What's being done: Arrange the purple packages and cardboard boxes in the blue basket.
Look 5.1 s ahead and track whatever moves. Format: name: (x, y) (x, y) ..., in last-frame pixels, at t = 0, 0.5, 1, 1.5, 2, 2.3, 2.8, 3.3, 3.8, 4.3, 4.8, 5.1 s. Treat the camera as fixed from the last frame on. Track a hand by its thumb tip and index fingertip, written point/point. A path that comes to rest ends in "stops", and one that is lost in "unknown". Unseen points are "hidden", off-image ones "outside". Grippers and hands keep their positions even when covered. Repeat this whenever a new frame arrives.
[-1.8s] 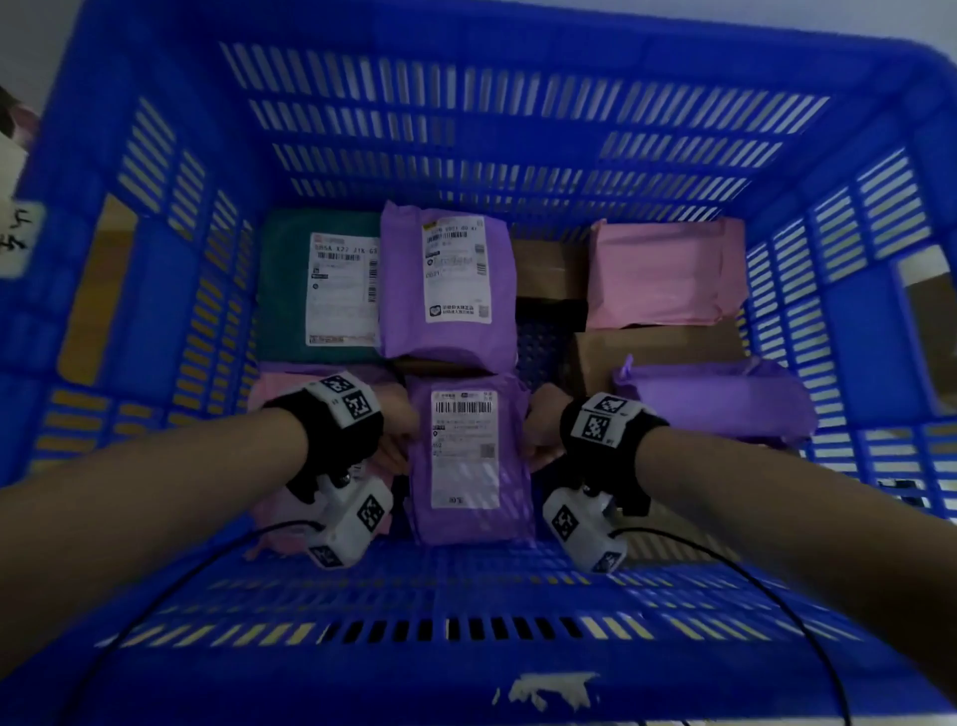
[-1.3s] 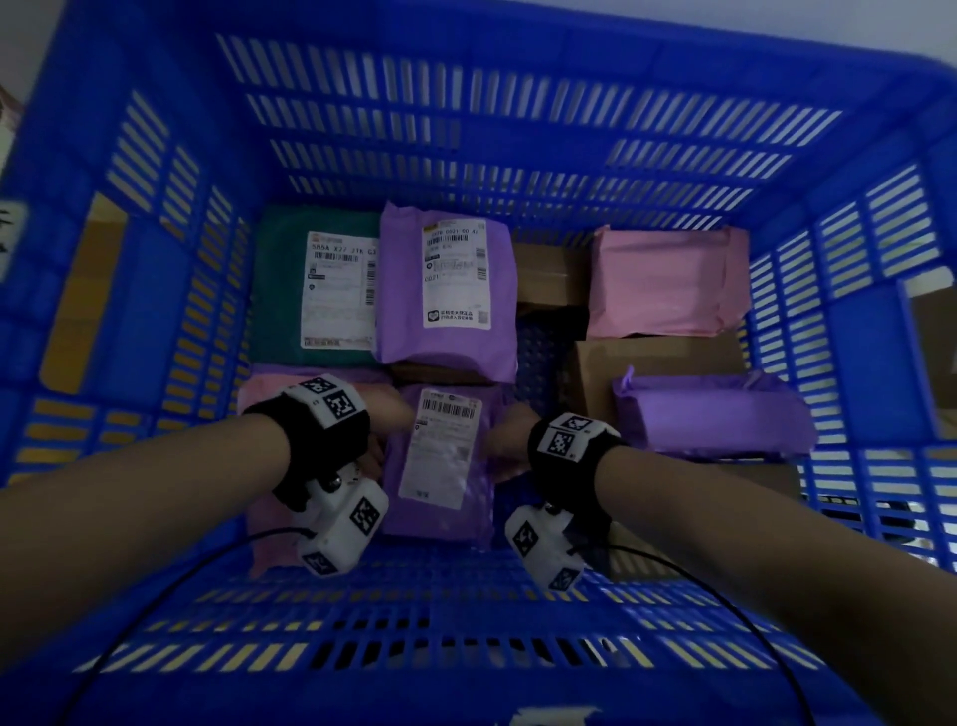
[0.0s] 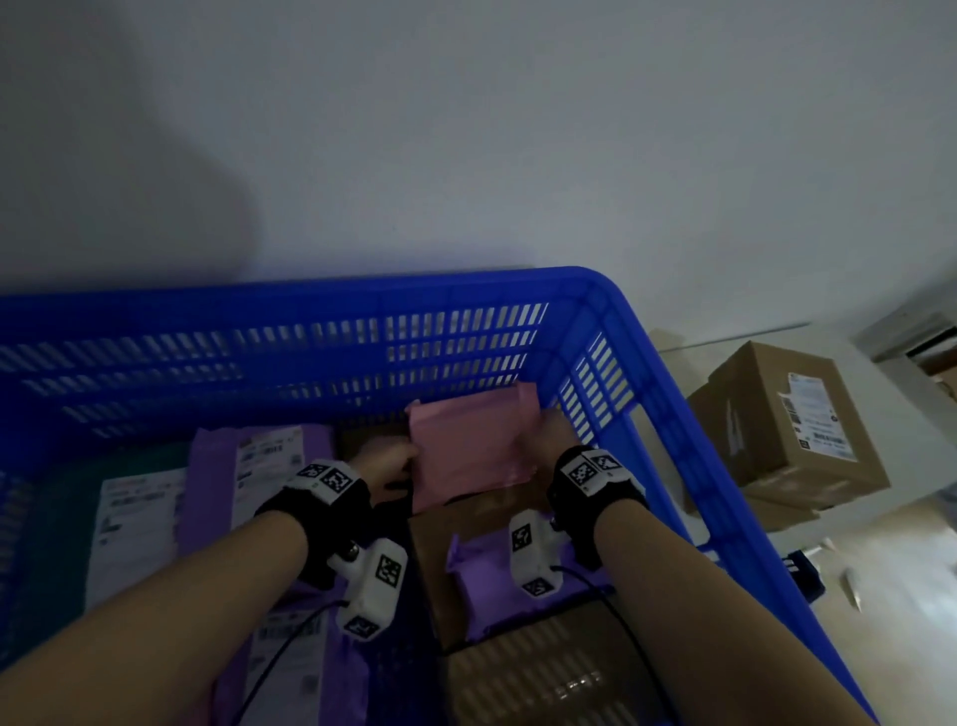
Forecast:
pink mailer bag: (474, 443) (405, 427) (166, 375) (86, 422) (82, 416) (71, 532) (140, 550) (174, 507) (267, 674) (278, 721) outside (279, 700)
left hand: (423, 454)/(430, 448) (321, 415)/(331, 421) outside/(67, 375) outside outside outside (60, 479)/(91, 376) (119, 540)/(139, 523) (196, 653)/(192, 658) (211, 720)/outside (244, 635)/(219, 688) (341, 476)/(348, 479)
right hand: (524, 437)/(530, 432) (480, 395)/(483, 391) (334, 300)/(323, 312) (273, 344)/(267, 366) (256, 389)/(279, 333) (256, 394)/(298, 324) (245, 485)/(228, 408) (274, 466)/(259, 404) (339, 646)/(323, 611) (337, 703)/(340, 674) (336, 637)/(334, 636) (398, 491)/(399, 493)

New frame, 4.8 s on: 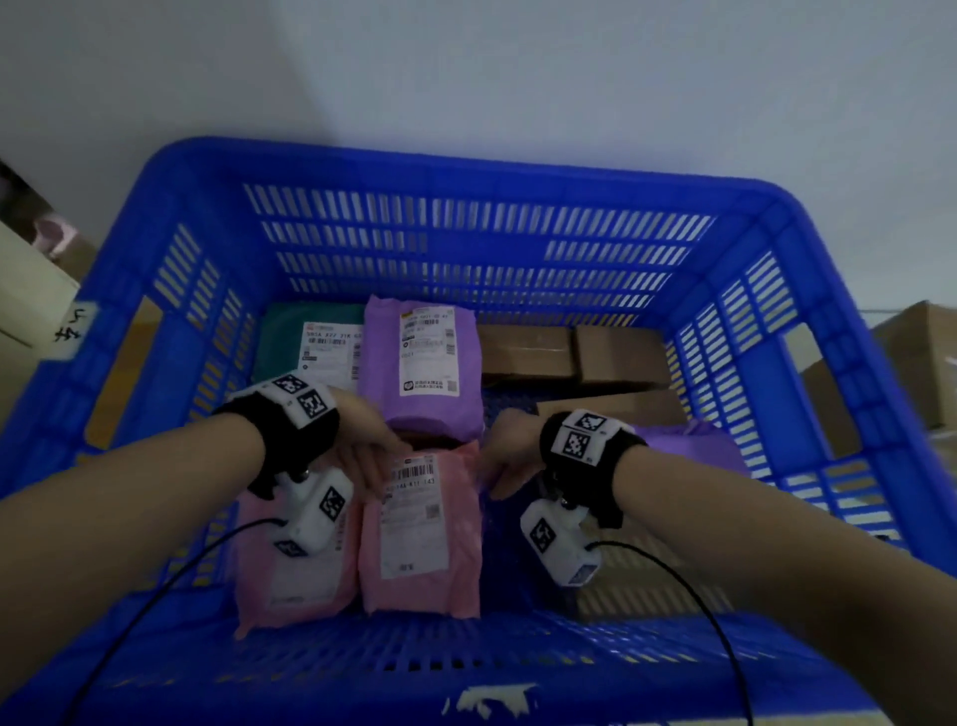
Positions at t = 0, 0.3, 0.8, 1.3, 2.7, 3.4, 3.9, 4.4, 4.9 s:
pink mailer bag: (422, 528) (443, 493) stops
small cardboard box: (619, 356) (619, 356) (615, 350) (617, 349) (589, 289) (588, 283) (633, 327) (654, 340) (637, 346)
left hand: (410, 451)/(391, 483) (503, 340)/(501, 350) (584, 326)/(577, 344) (581, 360)/(581, 366) (519, 230)/(514, 256) (555, 266)/(524, 243) (600, 324)/(597, 311) (610, 350)/(596, 337) (607, 377)/(615, 367)
right hand: (478, 472)/(479, 469) (544, 368)/(549, 365) (610, 359)/(632, 356) (631, 351)/(649, 350) (646, 290)/(641, 265) (630, 281)/(642, 257) (653, 327)/(650, 299) (673, 331)/(673, 318) (642, 359)/(652, 344)

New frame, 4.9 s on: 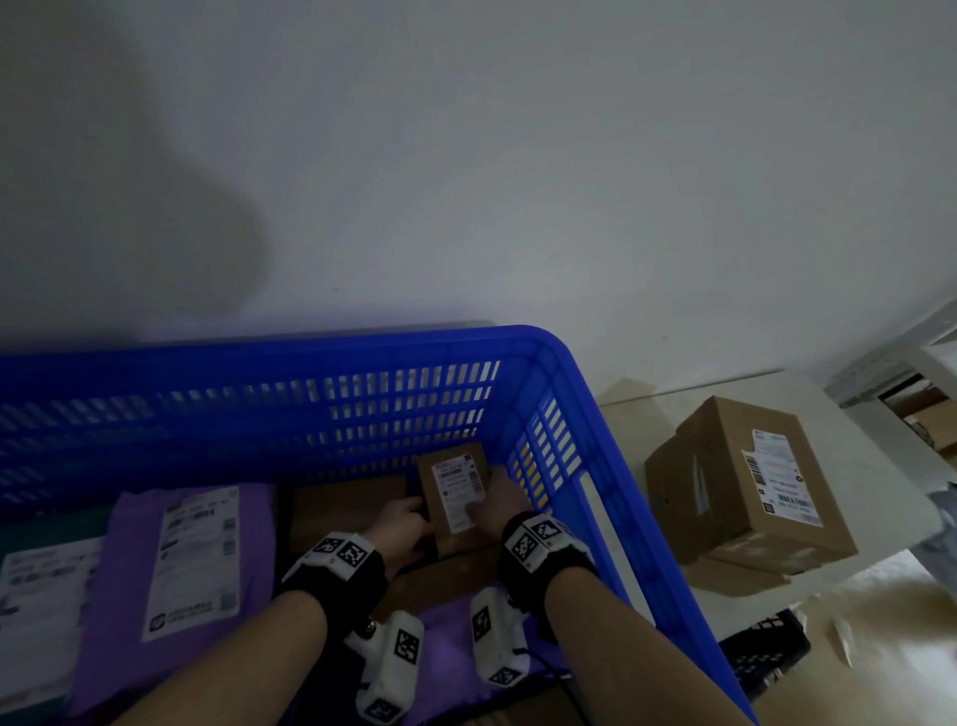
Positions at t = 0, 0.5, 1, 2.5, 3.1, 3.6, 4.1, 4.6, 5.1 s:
small flat cardboard box: (344, 509) (344, 509) (348, 510) (320, 485) (307, 493) (332, 523) (344, 528) (353, 519) (345, 512)
left hand: (435, 533)/(447, 514) (428, 530)/(437, 510) (312, 526)/(310, 507) (243, 476)/(245, 460) (255, 514)/(229, 489) (292, 546)/(267, 527) (311, 542)/(300, 524) (302, 541)/(301, 535) (319, 534)/(314, 527)
right hand: (471, 502)/(484, 478) (482, 498)/(490, 492) (380, 493)/(396, 487) (412, 467)/(405, 475) (397, 482)/(392, 458) (396, 503)/(417, 460) (377, 516)/(401, 470) (395, 511)/(412, 496) (376, 511)/(393, 529)

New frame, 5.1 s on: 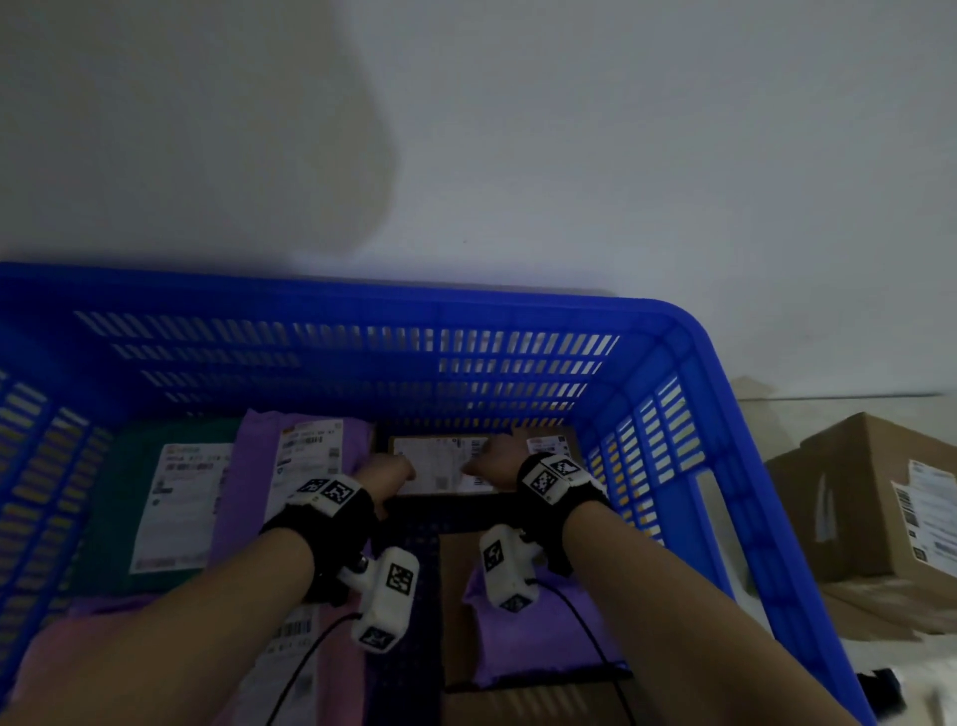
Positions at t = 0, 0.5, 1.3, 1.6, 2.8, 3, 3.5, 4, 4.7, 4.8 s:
small flat cardboard box: (440, 464) (448, 472) (432, 512) stops
small purple package: (538, 626) (538, 626) (541, 634) (522, 614) (377, 444) (370, 448) (437, 506) (458, 467) (447, 467) (448, 472)
left hand: (411, 478)/(405, 471) (439, 467)/(423, 459) (479, 614)/(466, 617) (463, 604)/(453, 591) (276, 383)/(296, 404) (244, 381)/(287, 407) (357, 466)/(349, 450) (398, 472)/(392, 456) (397, 469)/(389, 438) (392, 467)/(393, 444)
right hand: (466, 468)/(481, 489) (512, 450)/(528, 456) (586, 579)/(613, 572) (586, 599)/(608, 587) (489, 462)/(506, 384) (487, 435)/(504, 394) (530, 466)/(547, 438) (512, 479)/(525, 440) (515, 472)/(508, 454) (533, 463)/(529, 454)

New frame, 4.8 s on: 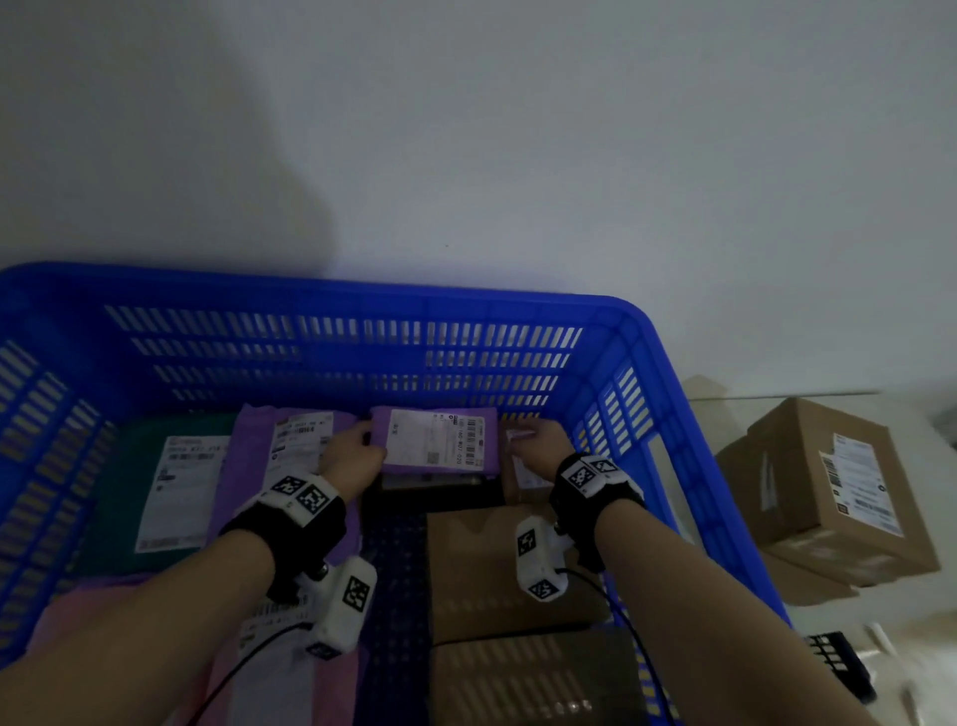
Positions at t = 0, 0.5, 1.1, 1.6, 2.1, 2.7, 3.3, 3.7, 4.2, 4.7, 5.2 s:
small purple package: (435, 440) (425, 458) stops
medium cardboard box with torn sticker: (501, 572) (506, 573) (484, 566) (446, 486) (381, 439) (399, 431) (403, 496) (464, 569) (462, 577) (454, 563) (457, 562)
left hand: (384, 450)/(384, 433) (442, 565)/(428, 564) (424, 563)/(415, 571) (375, 461)/(373, 480) (285, 393)/(316, 409) (296, 378)/(326, 393) (317, 396)/(358, 429) (410, 527)/(398, 488) (409, 540)/(416, 551) (389, 555)/(386, 548) (392, 553)/(376, 556)
right hand: (511, 446)/(508, 440) (562, 522)/(571, 525) (546, 534)/(571, 538) (548, 439)/(556, 450) (532, 436)/(504, 416) (498, 507)/(496, 405) (515, 450)/(514, 443) (556, 491)/(564, 502) (520, 524)/(539, 516) (498, 543)/(520, 529) (522, 535)/(531, 519)

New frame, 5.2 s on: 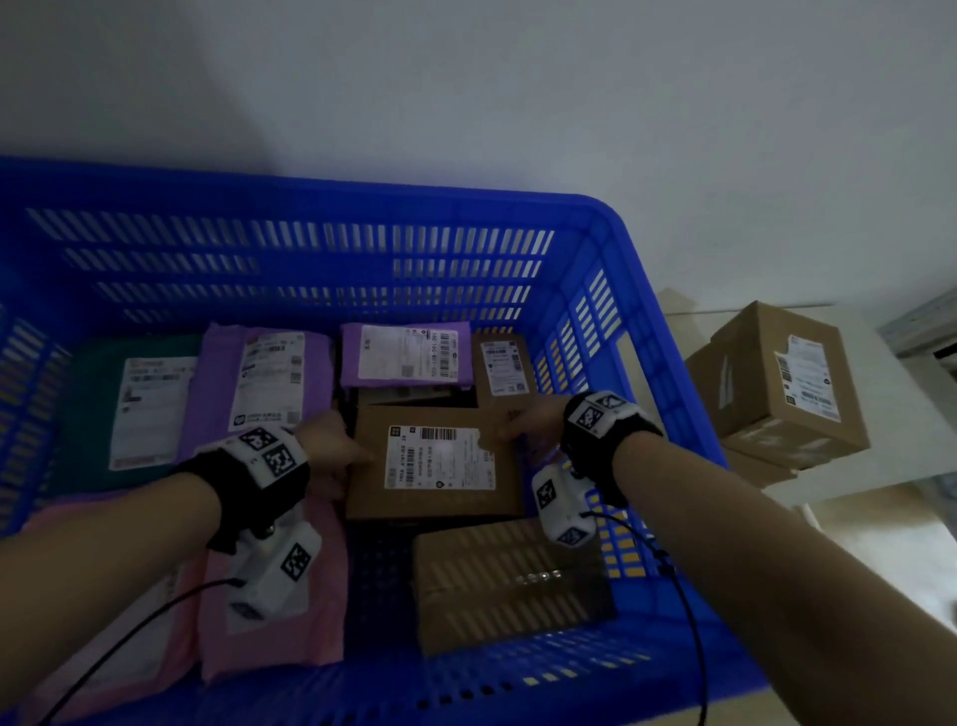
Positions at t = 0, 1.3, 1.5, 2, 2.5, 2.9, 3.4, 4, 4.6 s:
medium cardboard box with torn sticker: (435, 461) (423, 528) stops
large taped cardboard box: (511, 582) (502, 567) (486, 511) (422, 405) (406, 397) (438, 425) (445, 510) (448, 575) (423, 580)
left hand: (373, 459)/(357, 463) (436, 508)/(422, 512) (415, 424)/(392, 454) (359, 372)/(354, 346) (352, 379)/(337, 303) (393, 421)/(388, 437) (395, 468)/(373, 500) (381, 549)/(384, 541) (362, 537)/(374, 518)
right hand: (498, 437)/(506, 425) (538, 475)/(571, 463) (540, 433)/(576, 424) (498, 350)/(529, 356) (503, 318)/(527, 354) (494, 386)/(515, 374) (501, 474)/(507, 457) (488, 441)/(503, 431) (471, 445)/(489, 443)

